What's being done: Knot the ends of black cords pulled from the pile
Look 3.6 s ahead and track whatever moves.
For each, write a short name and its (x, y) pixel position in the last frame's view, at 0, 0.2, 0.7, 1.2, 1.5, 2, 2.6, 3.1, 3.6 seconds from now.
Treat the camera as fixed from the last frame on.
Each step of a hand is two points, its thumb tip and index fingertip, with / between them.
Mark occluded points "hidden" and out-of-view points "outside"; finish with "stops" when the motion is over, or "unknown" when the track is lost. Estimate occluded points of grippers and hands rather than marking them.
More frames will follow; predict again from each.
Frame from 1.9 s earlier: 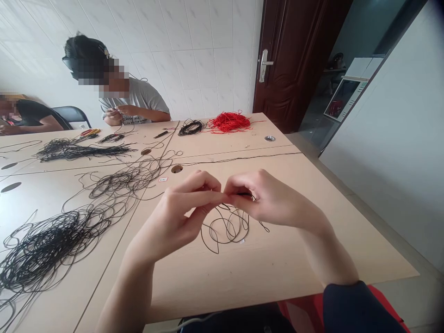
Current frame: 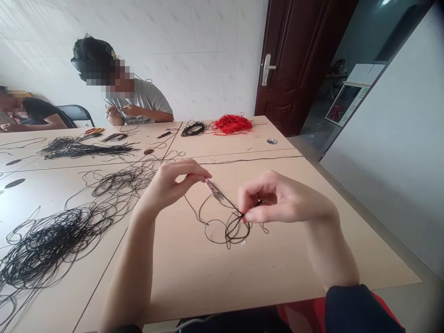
thin black cord: (236, 220) (244, 211) (250, 192) (247, 184) (235, 218) (230, 202) (235, 201) (226, 187) (251, 154)
left hand: (203, 174)/(211, 179) (208, 174)/(210, 176) (221, 188)/(222, 183) (209, 197)/(217, 201) (205, 200)/(219, 209) (232, 195)/(229, 203) (242, 197)/(243, 199) (192, 182)/(200, 195) (173, 214)/(171, 213)
right hand: (246, 223)/(254, 223) (260, 208)/(273, 210) (266, 176)/(275, 179) (266, 169)/(275, 176) (253, 210)/(251, 219) (245, 195)/(242, 199) (241, 193)/(240, 198) (248, 170)/(246, 174) (275, 138)/(274, 142)

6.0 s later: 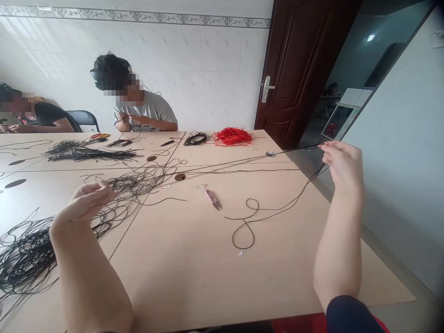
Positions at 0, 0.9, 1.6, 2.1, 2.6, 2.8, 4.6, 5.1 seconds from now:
thin black cord: (291, 152) (270, 163) (236, 201) (244, 174) (273, 163) (279, 188) (253, 122) (243, 177)
left hand: (121, 186)/(105, 192) (139, 175)/(129, 172) (236, 195)/(233, 199) (161, 158)/(162, 162) (94, 185)/(92, 192) (130, 152)/(139, 160) (123, 204)/(106, 225) (116, 208)/(117, 203)
right hand: (318, 147)/(320, 148) (287, 154)/(288, 155) (239, 189)/(239, 195) (252, 180)/(255, 185) (300, 148)/(302, 150) (293, 121)/(292, 121) (374, 45)/(369, 48) (270, 128)/(273, 133)

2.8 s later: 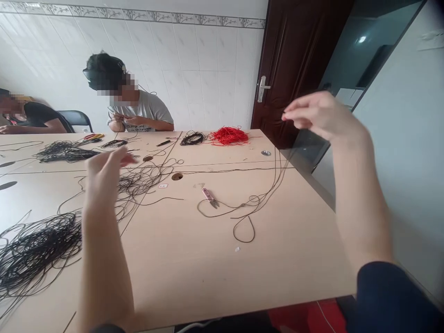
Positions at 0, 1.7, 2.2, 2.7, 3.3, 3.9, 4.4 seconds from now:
thin black cord: (273, 185) (247, 122) (238, 174) (237, 215) (239, 220) (232, 224) (222, 220)
left hand: (127, 152)/(137, 160) (121, 203)/(104, 224) (115, 206)/(115, 202) (230, 177)/(240, 187) (240, 207)/(242, 220) (232, 208)/(236, 204) (226, 207)/(231, 206)
right hand: (285, 120)/(284, 121) (359, 50)/(354, 52) (262, 127)/(266, 132) (249, 186)/(250, 194) (248, 209)/(251, 216) (231, 196)/(233, 201) (223, 202)/(222, 206)

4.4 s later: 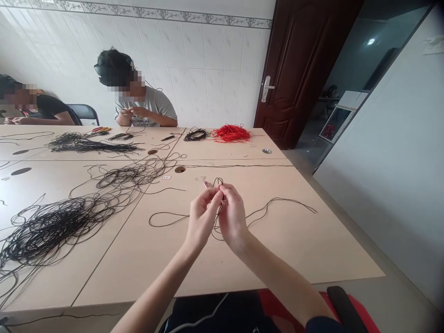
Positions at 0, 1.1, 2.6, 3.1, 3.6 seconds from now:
thin black cord: (219, 203) (228, 190) (236, 212) (235, 109) hidden
left hand: (224, 192)/(228, 192) (223, 195)/(226, 200) (239, 193)/(237, 204) (172, 149)/(167, 163) (204, 159)/(208, 161)
right hand: (222, 187)/(221, 191) (224, 191)/(221, 192) (243, 197)/(245, 207) unknown

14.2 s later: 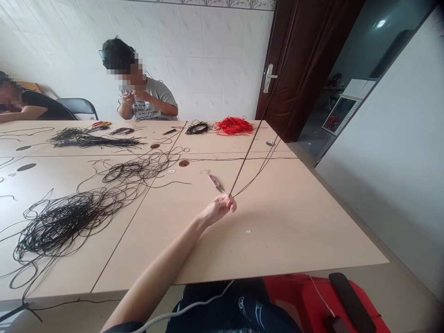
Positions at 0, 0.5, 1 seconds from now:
left hand: (232, 197)/(238, 197) (233, 198)/(239, 198) (195, 172)/(198, 167)

